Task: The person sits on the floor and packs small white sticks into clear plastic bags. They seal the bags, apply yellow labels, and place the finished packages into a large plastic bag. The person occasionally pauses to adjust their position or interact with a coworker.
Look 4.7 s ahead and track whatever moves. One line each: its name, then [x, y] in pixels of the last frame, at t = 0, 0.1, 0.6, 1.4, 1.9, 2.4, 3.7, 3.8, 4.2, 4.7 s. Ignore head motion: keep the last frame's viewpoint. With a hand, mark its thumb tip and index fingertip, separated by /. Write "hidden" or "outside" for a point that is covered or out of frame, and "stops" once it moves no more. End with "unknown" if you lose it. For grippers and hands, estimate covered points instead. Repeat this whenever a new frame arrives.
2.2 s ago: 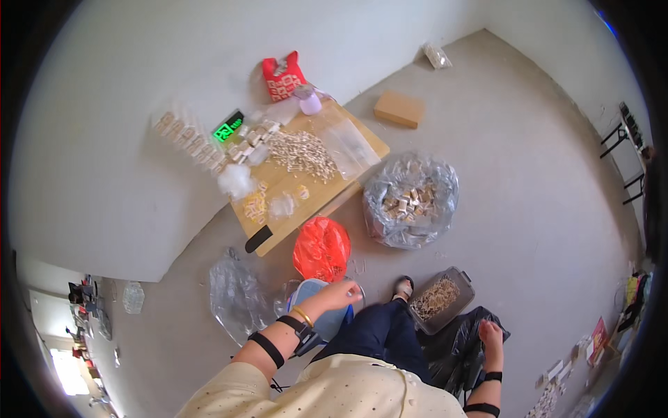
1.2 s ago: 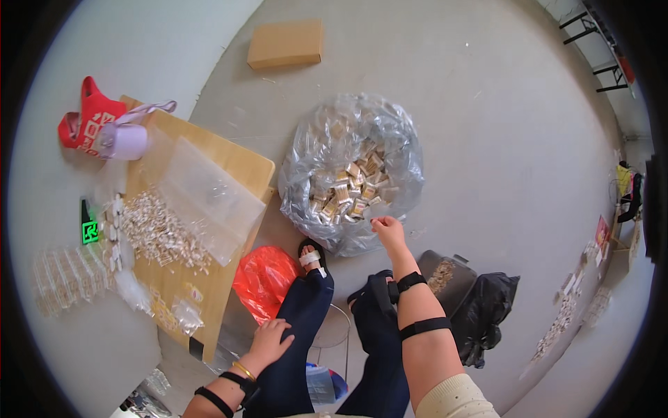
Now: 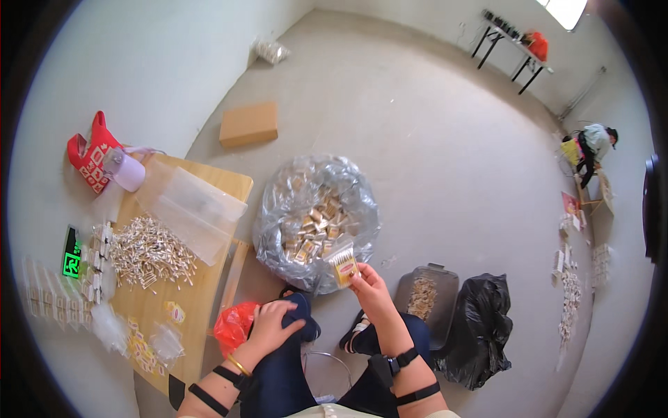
small clear swab bag: [342, 263] [352, 283] [376, 380] [385, 393] [376, 410] [393, 405] [413, 396] [413, 391] [412, 376] [336, 360]
bundle of cotton swabs: hidden hidden hidden hidden hidden hidden [424, 388] [431, 381] [438, 366] [477, 341]
yellow paper label: [345, 270] [355, 288] hidden hidden [360, 410] [401, 407] [418, 398] [418, 393] [417, 377] [338, 363]
left hand: [300, 324]/[293, 308] [322, 309]/[319, 287] [384, 392]/[389, 375] [373, 406]/[364, 403] [350, 397]/[360, 387] [383, 404]/[374, 396] [415, 402]/[394, 400] [409, 398]/[391, 392] [419, 389]/[409, 373] [336, 364]/[325, 346]
right hand: [352, 276]/[348, 266] [363, 293]/[359, 280] [399, 379]/[398, 374] [387, 404]/[394, 399] [427, 407]/[416, 398] [443, 393]/[417, 385] [460, 372]/[430, 376] [466, 366]/[438, 372] [471, 352]/[448, 358] [496, 339]/[483, 342]

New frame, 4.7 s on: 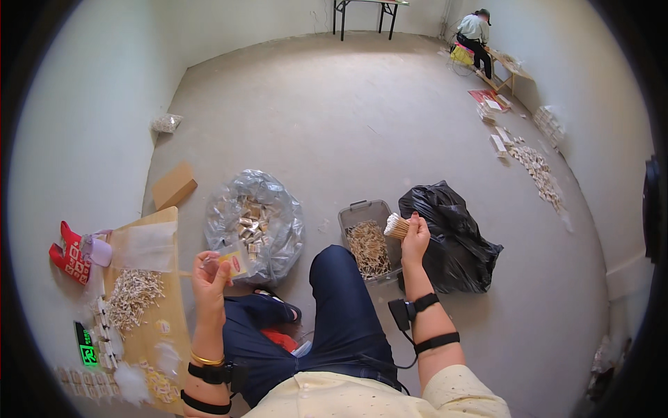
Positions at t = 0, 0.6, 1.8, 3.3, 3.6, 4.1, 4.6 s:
small clear swab bag: [230, 263] [239, 271] [169, 372] hidden hidden hidden hidden
yellow paper label: [233, 265] [239, 272] [172, 316] hidden hidden hidden hidden
left hand: [225, 262]/[218, 255] [237, 270]/[227, 263] [166, 379]/[171, 376] [174, 203]/[178, 200] [208, 222]/[211, 221] [205, 229]/[208, 228] [221, 234]/[215, 233]
right hand: [416, 214]/[408, 225] [292, 255]/[285, 256] [174, 311]/[174, 302] [268, 203]/[266, 203] [261, 222]/[261, 222] [266, 258]/[266, 257] [243, 230]/[242, 232]

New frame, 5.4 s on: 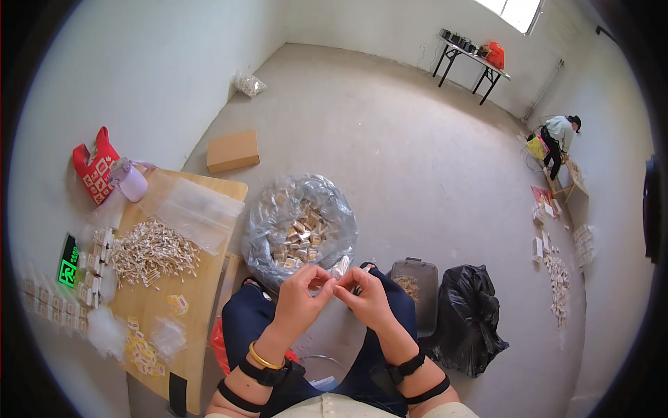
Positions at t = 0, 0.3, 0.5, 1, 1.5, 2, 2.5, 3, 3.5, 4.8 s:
small clear swab bag: [337, 271] [341, 289] [343, 293] [312, 319] [346, 302] [345, 297] [383, 316] [417, 362] [341, 309] [332, 297]
yellow paper label: hidden hidden hidden hidden [346, 306] [347, 301] [348, 304] [350, 307] [351, 310] [335, 298]
left hand: [334, 283]/[328, 281] [330, 287]/[326, 291] [323, 299]/[320, 295] [284, 295]/[320, 267] [334, 321]/[330, 285] [342, 306]/[326, 276] [375, 331]/[377, 312] [381, 379]/[390, 385] [348, 314]/[332, 299] [319, 281]/[320, 263]
right hand: [334, 289]/[342, 290] [346, 301]/[352, 298] [359, 311]/[365, 309] [345, 347]/[342, 348] [382, 298]/[383, 294] [374, 296]/[374, 287] [376, 301]/[375, 286] [416, 331]/[425, 323] [373, 303]/[369, 294] [357, 278]/[349, 279]

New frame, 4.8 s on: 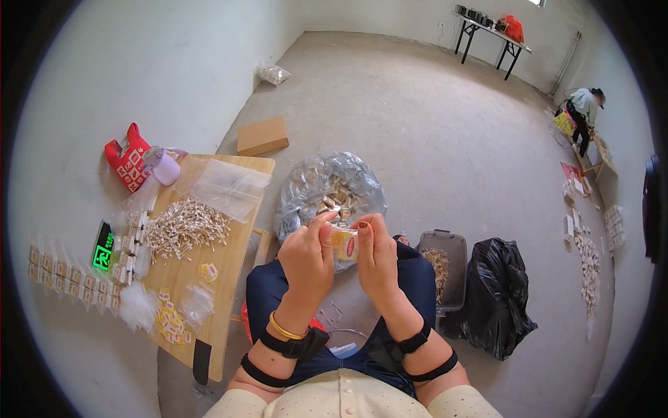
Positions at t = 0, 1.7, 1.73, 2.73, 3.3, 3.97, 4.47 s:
small clear swab bag: [342, 243] [351, 233] [351, 233] [417, 242] [345, 223] [190, 313] [202, 297]
bundle of cotton swabs: hidden [385, 234] [387, 234] [429, 246] [463, 260] hidden hidden
yellow paper label: [344, 245] [373, 235] [375, 235] [423, 242] [343, 223] [188, 312] hidden
left hand: [328, 225]/[331, 211] [365, 231]/[347, 222] [363, 231]/[346, 224] [424, 244]/[418, 233] [340, 221]/[339, 222] [191, 314]/[189, 314] [189, 298]/[189, 293]
right hand: [365, 223]/[360, 229] [395, 211]/[382, 227] [396, 211]/[384, 226] [439, 227]/[427, 242] [479, 256]/[468, 258] [451, 271]/[442, 275] [428, 242]/[425, 245]

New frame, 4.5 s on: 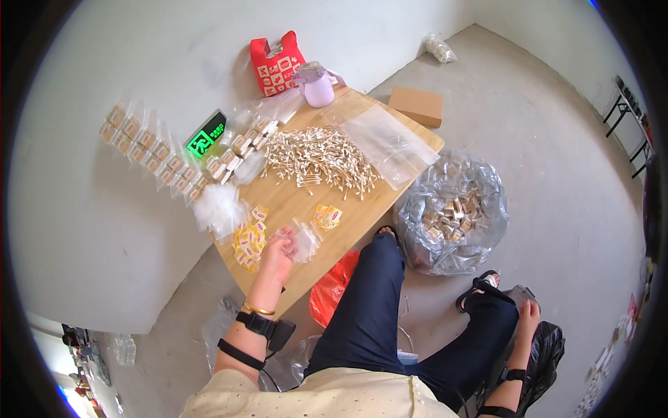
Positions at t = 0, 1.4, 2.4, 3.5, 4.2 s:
left hand: [286, 234]/[286, 229] [300, 254]/[283, 233] [456, 193]/[454, 182] [452, 236]/[453, 232] [451, 232]/[448, 225]
right hand: [522, 298]/[518, 300] [317, 238]/[321, 235] [465, 229]/[461, 231] [507, 177]/[505, 181] [437, 215]/[438, 219]

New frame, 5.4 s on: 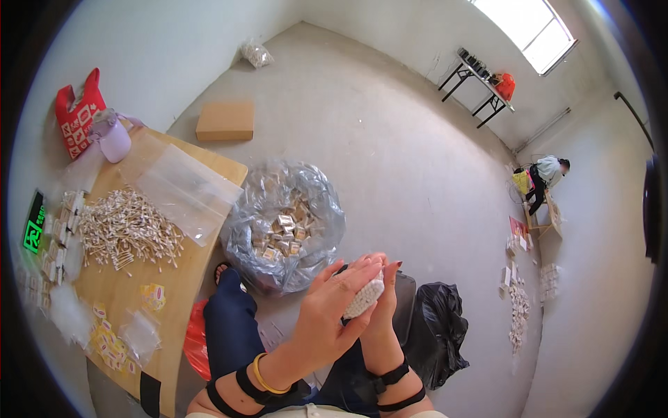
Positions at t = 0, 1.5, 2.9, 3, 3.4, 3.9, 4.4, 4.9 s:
cotton swab packet with yellow label: [363, 297] [414, 414] [398, 413] [395, 410] outside outside outside [319, 343]
left hand: [367, 305]/[377, 269] [392, 417]/outside outside/[394, 409] outside/[387, 408] outside outside outside [299, 343]/[288, 325]
right hand: [396, 264]/[370, 266] [408, 413]/[425, 409] [394, 412]/[405, 405] [392, 411]/[403, 402] [389, 407]/[395, 397] [376, 411]/[384, 407] [377, 411]/[384, 403] [357, 340]/[354, 340]

